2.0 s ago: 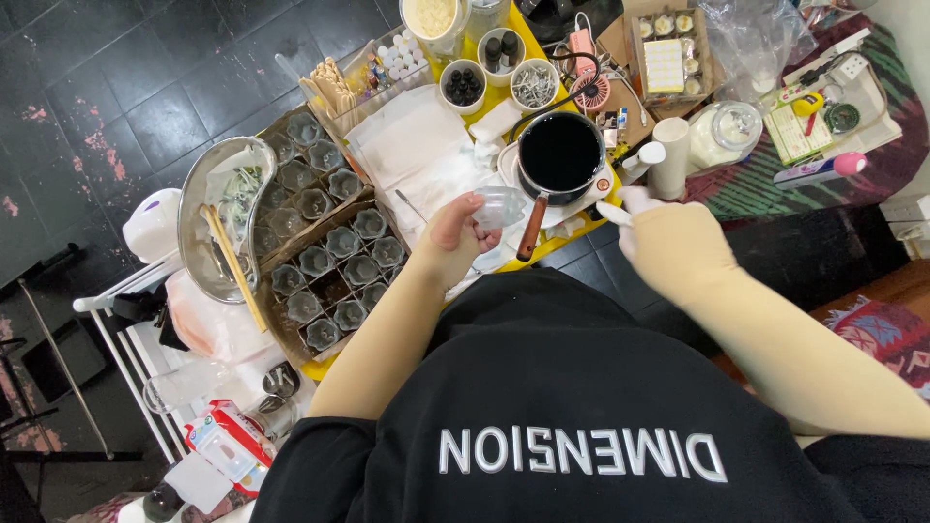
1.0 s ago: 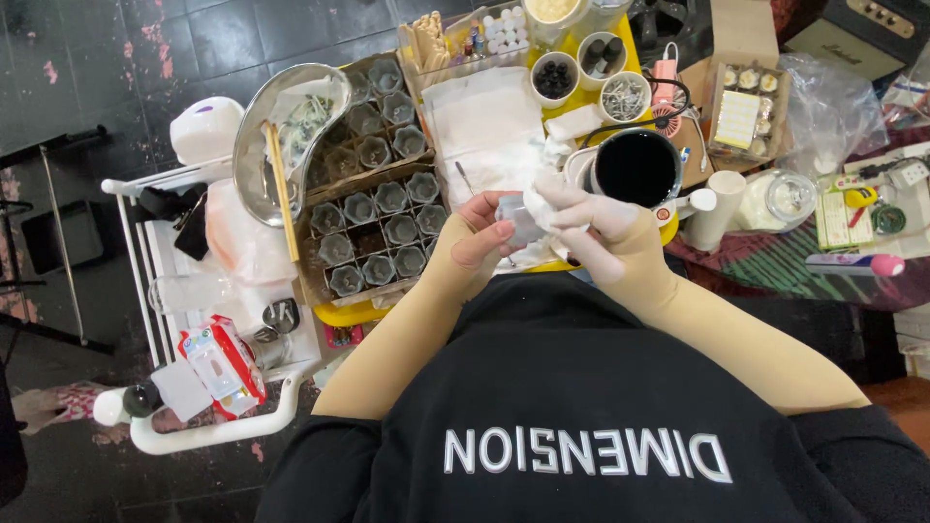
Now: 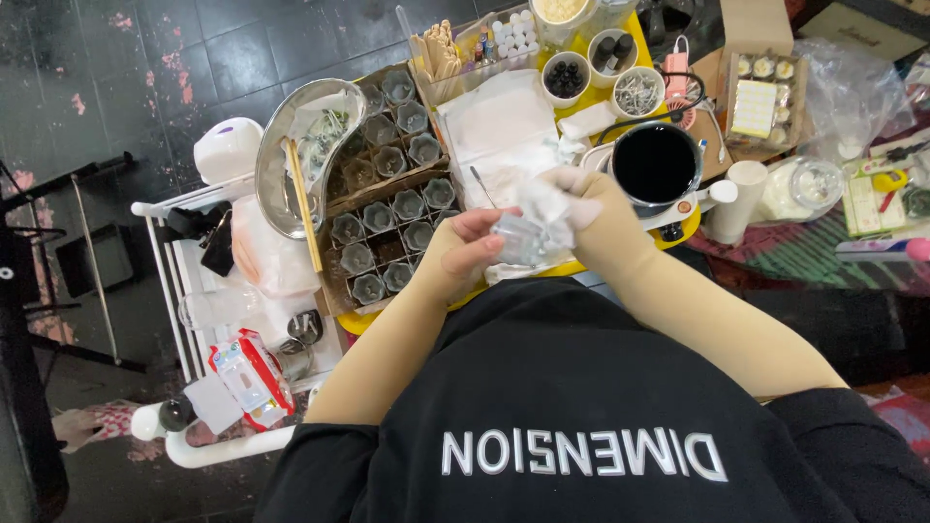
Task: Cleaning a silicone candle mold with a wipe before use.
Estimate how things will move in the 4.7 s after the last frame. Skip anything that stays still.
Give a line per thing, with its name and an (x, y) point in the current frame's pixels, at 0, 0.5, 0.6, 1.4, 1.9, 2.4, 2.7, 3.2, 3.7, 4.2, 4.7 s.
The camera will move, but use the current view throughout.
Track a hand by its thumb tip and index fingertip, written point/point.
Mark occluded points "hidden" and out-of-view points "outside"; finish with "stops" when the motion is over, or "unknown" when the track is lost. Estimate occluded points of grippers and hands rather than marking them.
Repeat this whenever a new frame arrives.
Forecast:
translucent faceted candle mold: (520, 240) (513, 226) (519, 226) (551, 238) (570, 254) (562, 249) (577, 249) (717, 270) (727, 286) (709, 272) (597, 239)
crumpled white wipe: (549, 212) (548, 228) (550, 228) (575, 213) (587, 215) (574, 216) (600, 216) (733, 231) (746, 248) (732, 235) (642, 218)
left hand: (500, 239)/(516, 215) (487, 214)/(523, 197) (499, 221)/(525, 193) (530, 243)/(544, 211) (553, 281)/(551, 197) (564, 284)/(544, 190) (571, 282)/(545, 185) (608, 232)/(614, 156) (624, 231)/(646, 172) (596, 216)/(610, 164) (613, 270)/(607, 195)
right hand: (541, 202)/(527, 200) (558, 225)/(541, 207) (560, 238)/(543, 210) (590, 244)/(576, 215) (591, 191)/(586, 205) (584, 234)/(577, 229) (610, 215)/(574, 194) (784, 266)/(707, 236) (791, 282)/(719, 255) (769, 266)/(710, 232) (633, 255)/(611, 206)

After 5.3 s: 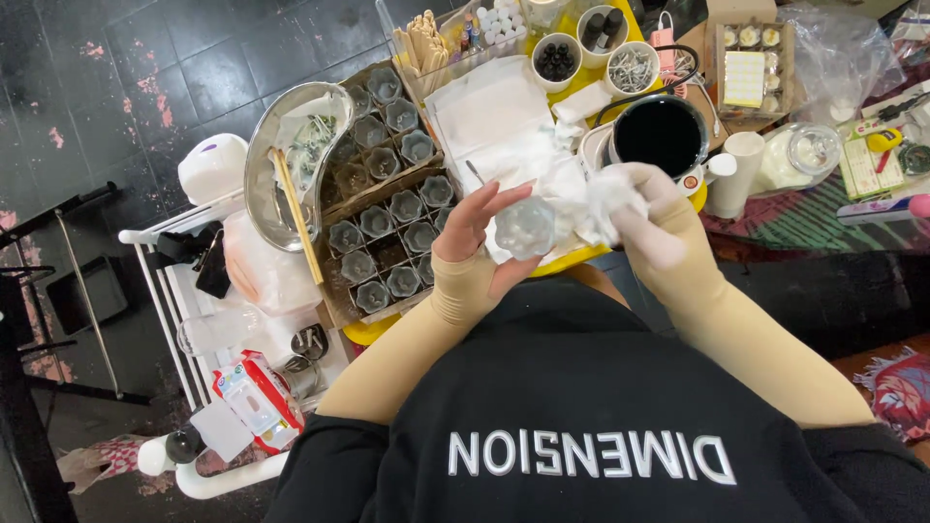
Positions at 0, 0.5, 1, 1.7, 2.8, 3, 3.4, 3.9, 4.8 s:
translucent faceted candle mold: (526, 227) (546, 229) (548, 232) (552, 244) (542, 242) (542, 240) (550, 247) (543, 218) (541, 218)
crumpled white wipe: (607, 203) (603, 282) (582, 289) (637, 279) (678, 207) (674, 217) (688, 234) (574, 279) (559, 267)
left hand: (539, 264)/(497, 183) (549, 264)/(532, 184) (548, 268)/(545, 190) (558, 282)/(564, 211) (546, 270)/(549, 212) (546, 268)/(550, 212) (551, 280)/(556, 225) (544, 248)/(528, 206) (533, 244)/(536, 202)
right hand: (620, 215)/(604, 177) (617, 287)/(562, 208) (588, 302)/(572, 205) (640, 278)/(584, 241) (688, 219)/(706, 159) (686, 223)/(702, 166) (705, 240)/(712, 172) (594, 282)/(553, 208) (571, 275)/(556, 197)

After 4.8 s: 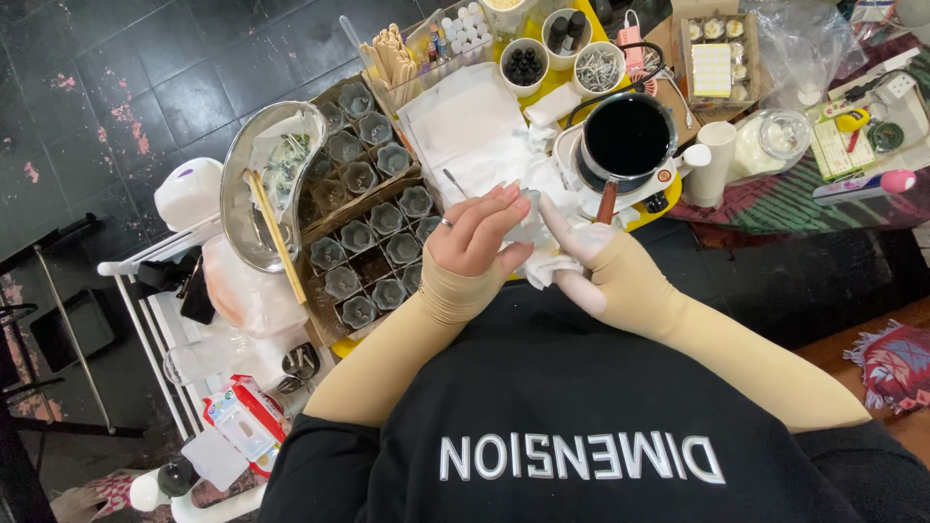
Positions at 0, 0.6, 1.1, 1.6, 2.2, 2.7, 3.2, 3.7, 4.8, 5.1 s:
translucent faceted candle mold: (529, 219) (531, 217) (516, 230) (523, 234) (525, 236) (528, 238) (530, 241) (531, 237) (523, 266) (528, 257)
crumpled white wipe: (549, 267) (582, 272) (638, 200) (644, 207) (649, 193) (654, 198) (641, 201) (671, 227) (575, 284) (573, 280)
left hand: (522, 246)/(523, 204) (531, 246)/(527, 202) (526, 252)/(515, 214) (531, 256)/(517, 213) (535, 257)/(519, 214) (537, 259)/(519, 215) (539, 261)/(520, 217) (539, 267)/(515, 224) (505, 241)/(527, 237) (508, 231)/(527, 226)
right hand: (562, 275)/(543, 198) (600, 262)/(546, 217) (650, 210)/(663, 147) (646, 226)/(661, 162) (659, 208)/(680, 142) (668, 218)/(673, 159) (651, 209)/(667, 142) (686, 234)/(693, 176) (577, 294)/(522, 231) (577, 293)/(525, 223)

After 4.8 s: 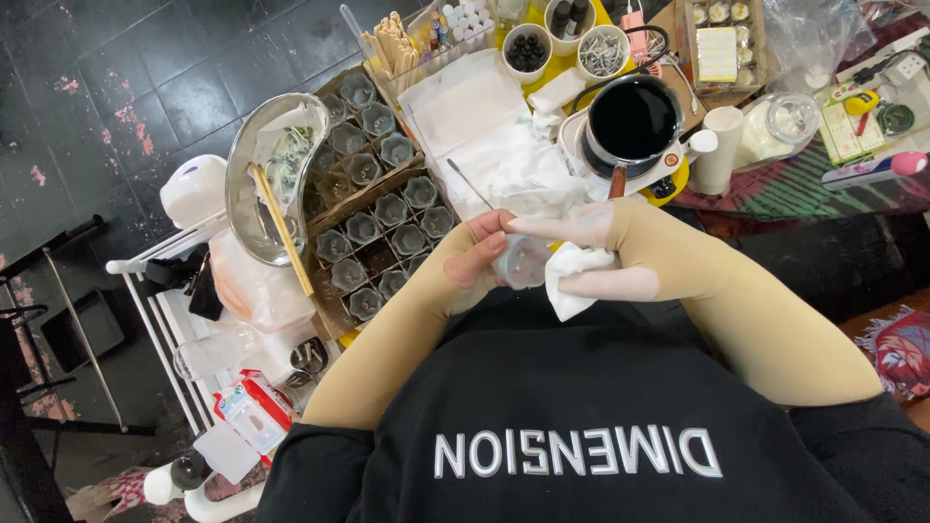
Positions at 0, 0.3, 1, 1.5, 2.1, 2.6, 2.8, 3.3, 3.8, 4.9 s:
translucent faceted candle mold: (522, 260) (527, 251) (526, 234) (504, 226) (514, 230) (511, 234) (510, 233) (511, 228) (545, 263) (522, 246)
crumpled white wipe: (573, 276) (570, 273) (572, 280) (641, 218) (639, 197) (646, 176) (640, 177) (685, 186) (554, 212) (558, 245)
left hand: (502, 235)/(525, 231) (506, 225)/(526, 220) (502, 212)/(523, 212) (481, 205)/(506, 203) (494, 209)/(521, 207) (493, 212)/(520, 212) (490, 212)/(519, 212) (482, 215)/(508, 211) (531, 271)/(547, 252) (525, 277)/(515, 224)
right hand: (575, 287)/(518, 224) (574, 285)/(521, 216) (566, 294)/(531, 220) (659, 226)/(672, 148) (651, 211)/(663, 140) (659, 188)/(672, 117) (653, 188)/(665, 118) (700, 194)/(721, 148) (573, 217)/(540, 195) (541, 264)/(536, 216)

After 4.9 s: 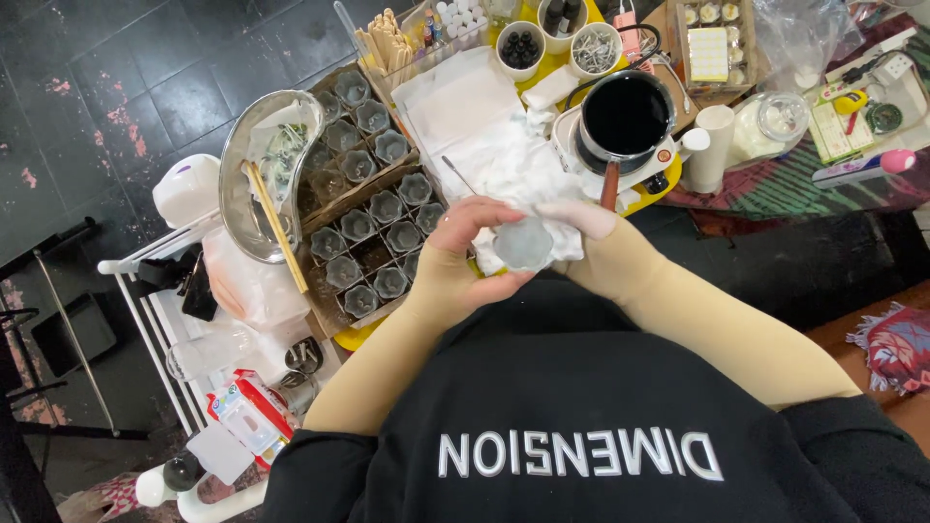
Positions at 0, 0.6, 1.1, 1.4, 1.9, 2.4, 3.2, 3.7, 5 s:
translucent faceted candle mold: (522, 243) (509, 249) (364, 251) (379, 251) (377, 252) (377, 252) hidden hidden hidden
crumpled white wipe: (558, 241) (531, 266) (537, 231) (528, 238) (536, 240) (522, 252) (535, 254) (581, 212) (637, 156)
translucent faceted candle mold: (389, 282) (389, 282) (389, 282) (389, 282) (389, 282) (397, 277) (388, 262) (473, 202) (596, 116)
left hand: (526, 272)/(517, 219) (513, 275)/(489, 230) (380, 261)/(339, 233) (400, 266)/(354, 232) (409, 295)/(373, 285) (412, 288)/(379, 281) (364, 280)/(392, 239) (442, 221)/(475, 184) (581, 105)/(584, 119)
right hand: (542, 260)/(536, 212) (554, 189)/(516, 245) (561, 242)/(541, 227) (533, 237)/(530, 238) (553, 252)/(533, 249) (532, 253)/(515, 255) (547, 253)/(526, 251) (597, 214)/(570, 202) (640, 167)/(637, 79)

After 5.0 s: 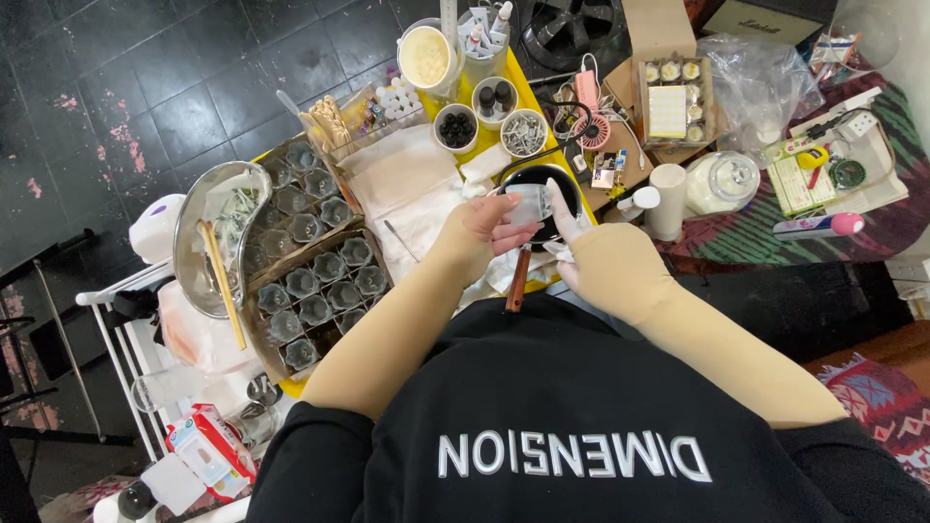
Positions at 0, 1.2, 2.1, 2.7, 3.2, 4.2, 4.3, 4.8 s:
crumpled white wipe: (559, 253) (571, 256) (584, 260) (544, 293) (547, 296) (585, 273) (580, 265) (574, 238)
translucent faceted candle mold: (526, 203) (504, 206) (495, 228) (492, 238) (505, 244) (497, 241) (494, 242) (489, 244)
left hand: (510, 195)/(518, 202) (481, 199)/(498, 202) (467, 209)/(517, 212) (465, 244)/(497, 210) (492, 268)/(495, 213) (476, 241)/(494, 221) stops
right hand: (564, 261)/(556, 180) (576, 272)/(571, 204) (593, 258)/(573, 206) (553, 293)/(524, 219) (557, 294)/(523, 223) (600, 272)/(576, 207) (590, 264)/(570, 201) (583, 248)/(574, 188)

